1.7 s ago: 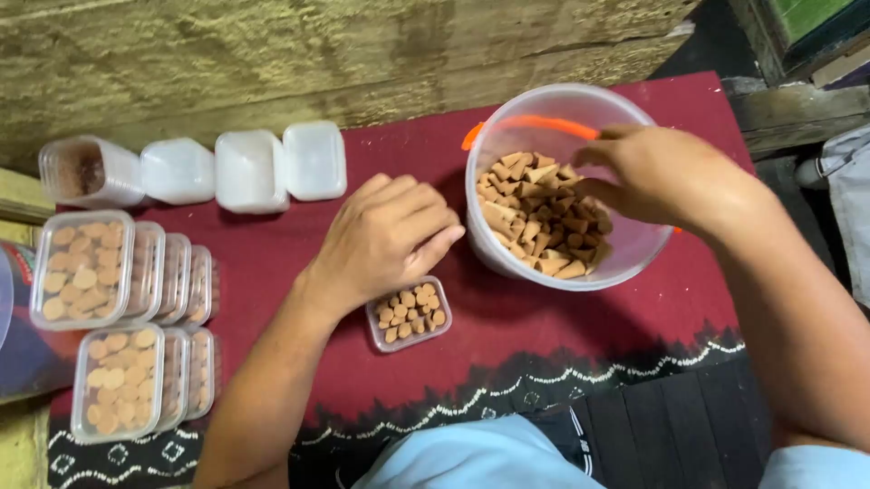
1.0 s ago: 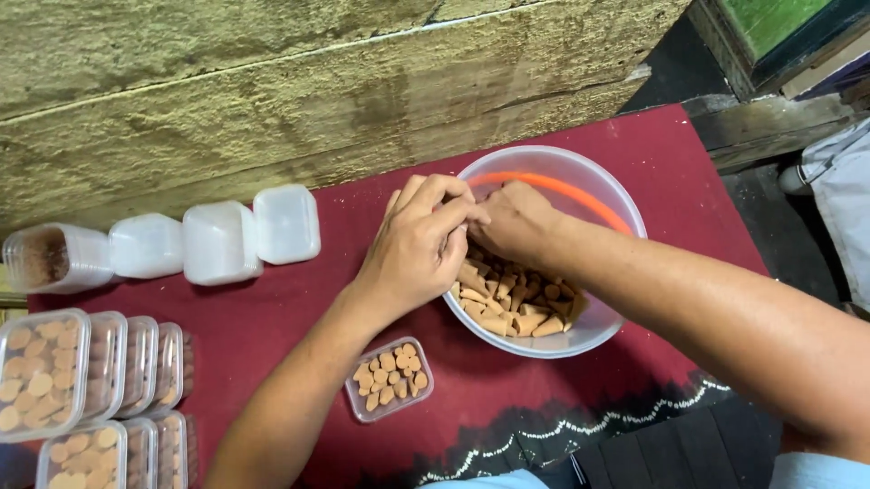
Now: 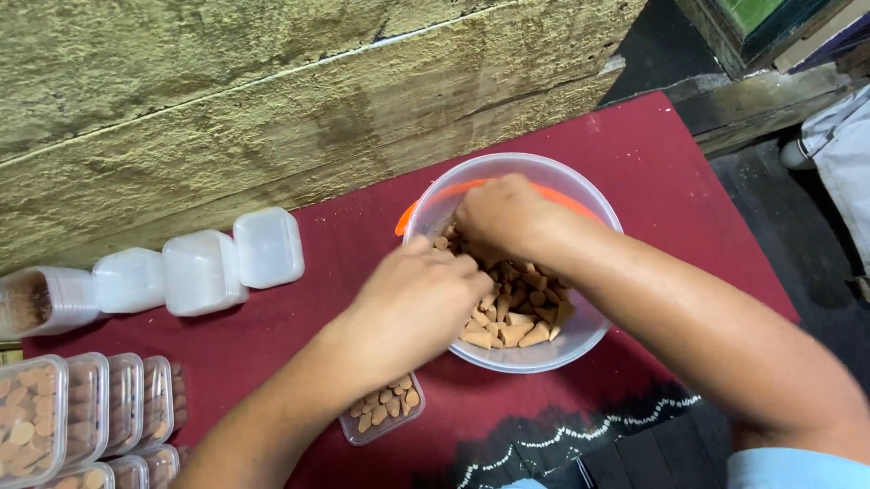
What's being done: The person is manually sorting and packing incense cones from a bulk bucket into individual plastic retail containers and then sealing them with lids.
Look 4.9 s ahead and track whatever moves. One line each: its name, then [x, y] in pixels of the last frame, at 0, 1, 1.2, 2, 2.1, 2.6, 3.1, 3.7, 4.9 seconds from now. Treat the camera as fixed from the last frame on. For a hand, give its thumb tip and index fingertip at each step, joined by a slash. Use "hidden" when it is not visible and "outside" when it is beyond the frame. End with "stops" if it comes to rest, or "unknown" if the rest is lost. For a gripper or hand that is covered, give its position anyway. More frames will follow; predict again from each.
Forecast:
left hand: [466, 296]/[471, 298] [486, 305]/[491, 285] [442, 317]/[464, 272] [322, 454]/[326, 440] [334, 447]/[336, 429] [356, 439]/[352, 421] [351, 431]/[352, 423] [358, 429]/[353, 425] [492, 287]/[495, 263]
right hand: [476, 225]/[485, 229] [481, 229]/[500, 226] [494, 248]/[503, 236] [388, 449]/[377, 440] [381, 436]/[374, 425] [382, 423]/[380, 416] [379, 426]/[377, 420] [386, 420]/[385, 414] [570, 191]/[573, 185]

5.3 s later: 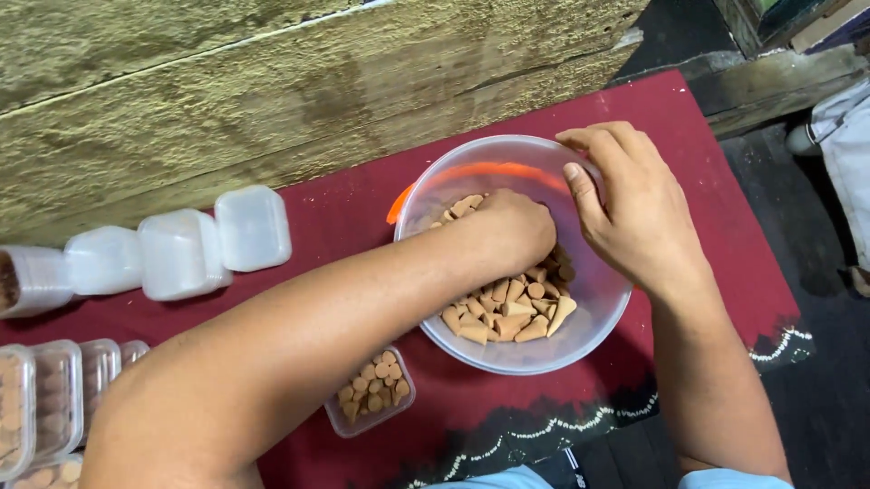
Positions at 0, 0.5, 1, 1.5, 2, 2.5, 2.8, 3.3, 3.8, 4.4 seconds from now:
small open plastic container of incense cones: [370, 391] [370, 391] [370, 391] [370, 391] [370, 391] [370, 391] [370, 391] [370, 391] [360, 408] [364, 392]
brown incense cone: hidden hidden hidden hidden hidden hidden hidden [374, 440] [408, 396] [371, 404]
left hand: [531, 249]/[526, 248] [507, 251]/[505, 250] [530, 265]/[544, 272] [511, 259]/[516, 262] [527, 285]/[548, 287] [504, 247]/[507, 257] [476, 250]/[471, 247] [370, 458]/[363, 426] [304, 454]/[330, 405] [339, 428]/[345, 414]
right hand: [570, 166]/[563, 140] [565, 177]/[563, 141] [569, 180]/[565, 143] [568, 178]/[563, 142] [568, 181]/[563, 142] [571, 181]/[563, 141] [584, 173]/[577, 138] [387, 457]/[361, 431] [411, 404]/[398, 386] [373, 414]/[375, 409]

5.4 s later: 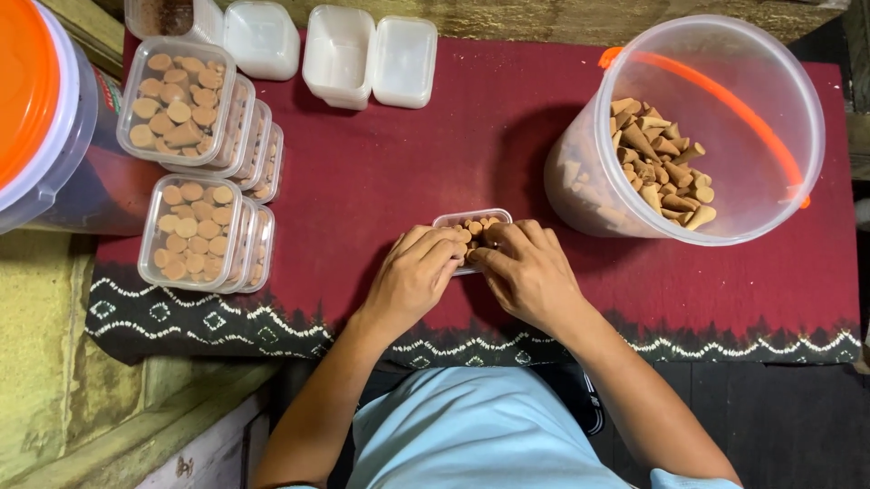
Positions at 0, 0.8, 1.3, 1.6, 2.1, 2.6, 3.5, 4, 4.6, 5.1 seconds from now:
left hand: [459, 257]/[457, 261] [459, 257]/[463, 260] [458, 266]/[456, 268] [457, 271]/[455, 273] [457, 272]/[452, 268] [440, 227]/[437, 232] [689, 144]/[671, 151] [693, 168]/[675, 184] [670, 151]/[663, 151] [712, 148]/[686, 160]
right hand: [481, 265]/[478, 256] [483, 266]/[478, 256] [483, 266]/[476, 254] [484, 265]/[477, 254] [477, 273]/[475, 257] [684, 272]/[658, 249] [860, 77]/[851, 44] [820, 90]/[837, 48] stops

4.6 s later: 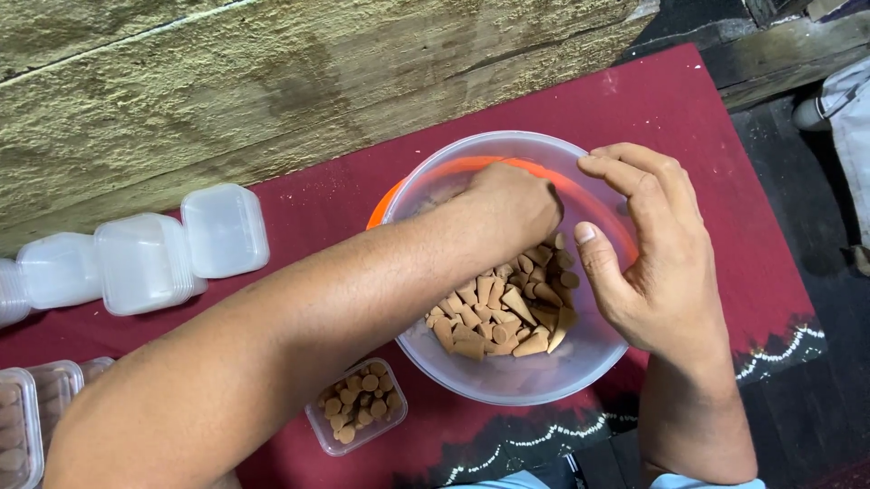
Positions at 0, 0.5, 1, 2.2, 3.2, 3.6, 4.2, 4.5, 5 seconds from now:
clear bucket with orange handle: [511, 268] [514, 266] [510, 265] [508, 270] [508, 270] [515, 265] [528, 234] [523, 231] [518, 232]
left hand: [516, 237]/[513, 235] [554, 227]/[541, 236] [543, 246]/[525, 253] [527, 247]/[523, 249] [568, 268]/[537, 273] [499, 262]/[499, 261] [325, 455]/[325, 445] [345, 445]/[343, 439] [348, 446]/[345, 439]
right hand: [583, 223]/[586, 163] [584, 223]/[586, 163] [582, 222]/[580, 165] [587, 229]/[583, 171] [584, 229]/[581, 172] [594, 227]/[586, 175] [601, 225]/[584, 180] [604, 231]/[578, 182] [604, 236]/[575, 187]

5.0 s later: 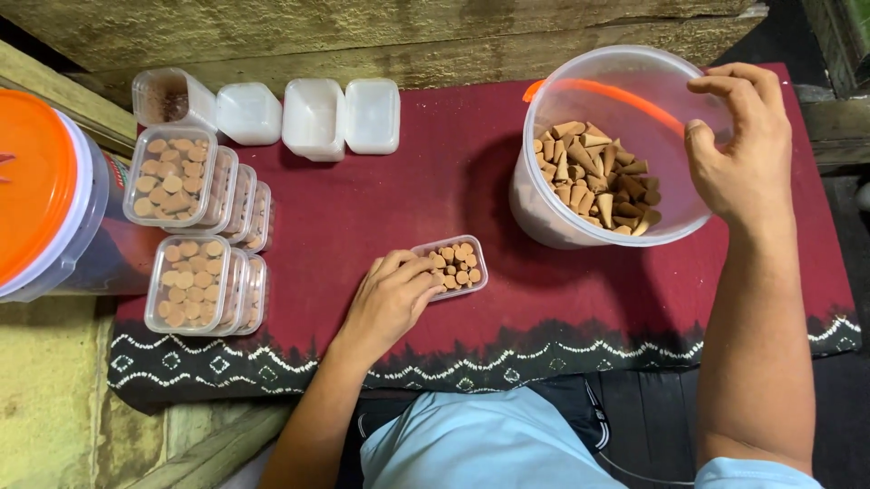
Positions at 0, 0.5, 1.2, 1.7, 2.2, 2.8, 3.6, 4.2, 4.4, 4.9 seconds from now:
clear bucket with orange handle: [620, 147] [613, 152] [614, 164] [621, 166] [620, 163] [621, 151] stops
left hand: [437, 289]/[437, 282] [438, 287]/[442, 280] [548, 85]/[567, 48] [545, 92]/[569, 58] [544, 87]/[568, 49] [438, 275]/[438, 239] [433, 296]/[438, 268] [431, 295]/[435, 262] [432, 299]/[433, 256] [425, 306]/[425, 267]
right hand: [706, 129]/[693, 87] [695, 128]/[695, 89] [563, 143]/[576, 149] [560, 152]/[569, 164] [583, 131]/[570, 124] [547, 291]/[546, 274] [449, 267]/[453, 261] [459, 271]/[454, 275] [455, 272]/[451, 274] [459, 290]/[448, 276]

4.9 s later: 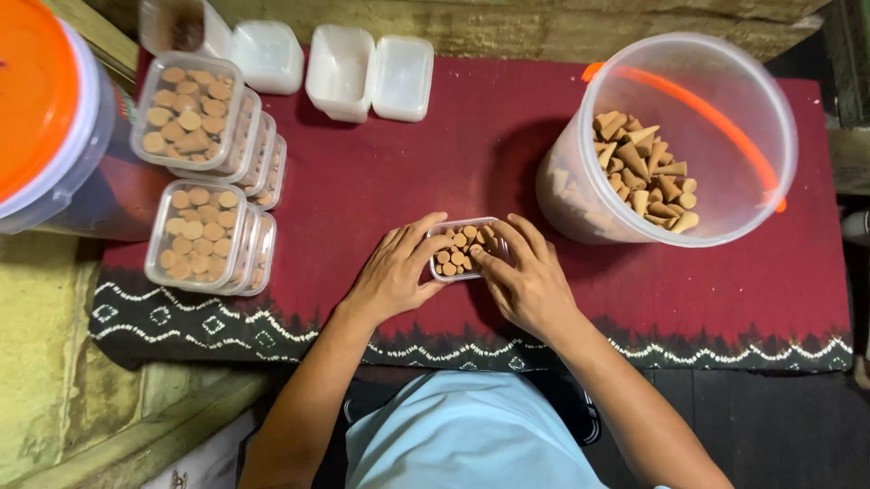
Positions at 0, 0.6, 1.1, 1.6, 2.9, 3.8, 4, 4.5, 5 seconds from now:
brown incense cone: hidden hidden hidden hidden hidden [642, 142] [593, 197] [484, 224] hidden
left hand: [443, 282]/[451, 242] [445, 281]/[461, 252] [444, 281]/[458, 257] [445, 282]/[460, 258] [444, 277]/[482, 195] [439, 180]/[446, 171] [447, 198]/[453, 188] [465, 237]/[472, 210] [459, 240]/[468, 222]
right hand: [485, 269]/[475, 254] [479, 278]/[477, 254] [477, 278]/[476, 255] [477, 280]/[475, 261] [691, 180]/[683, 169] [647, 152]/[631, 120] [617, 198]/[614, 182] [484, 238]/[482, 220] [467, 236]/[466, 230]

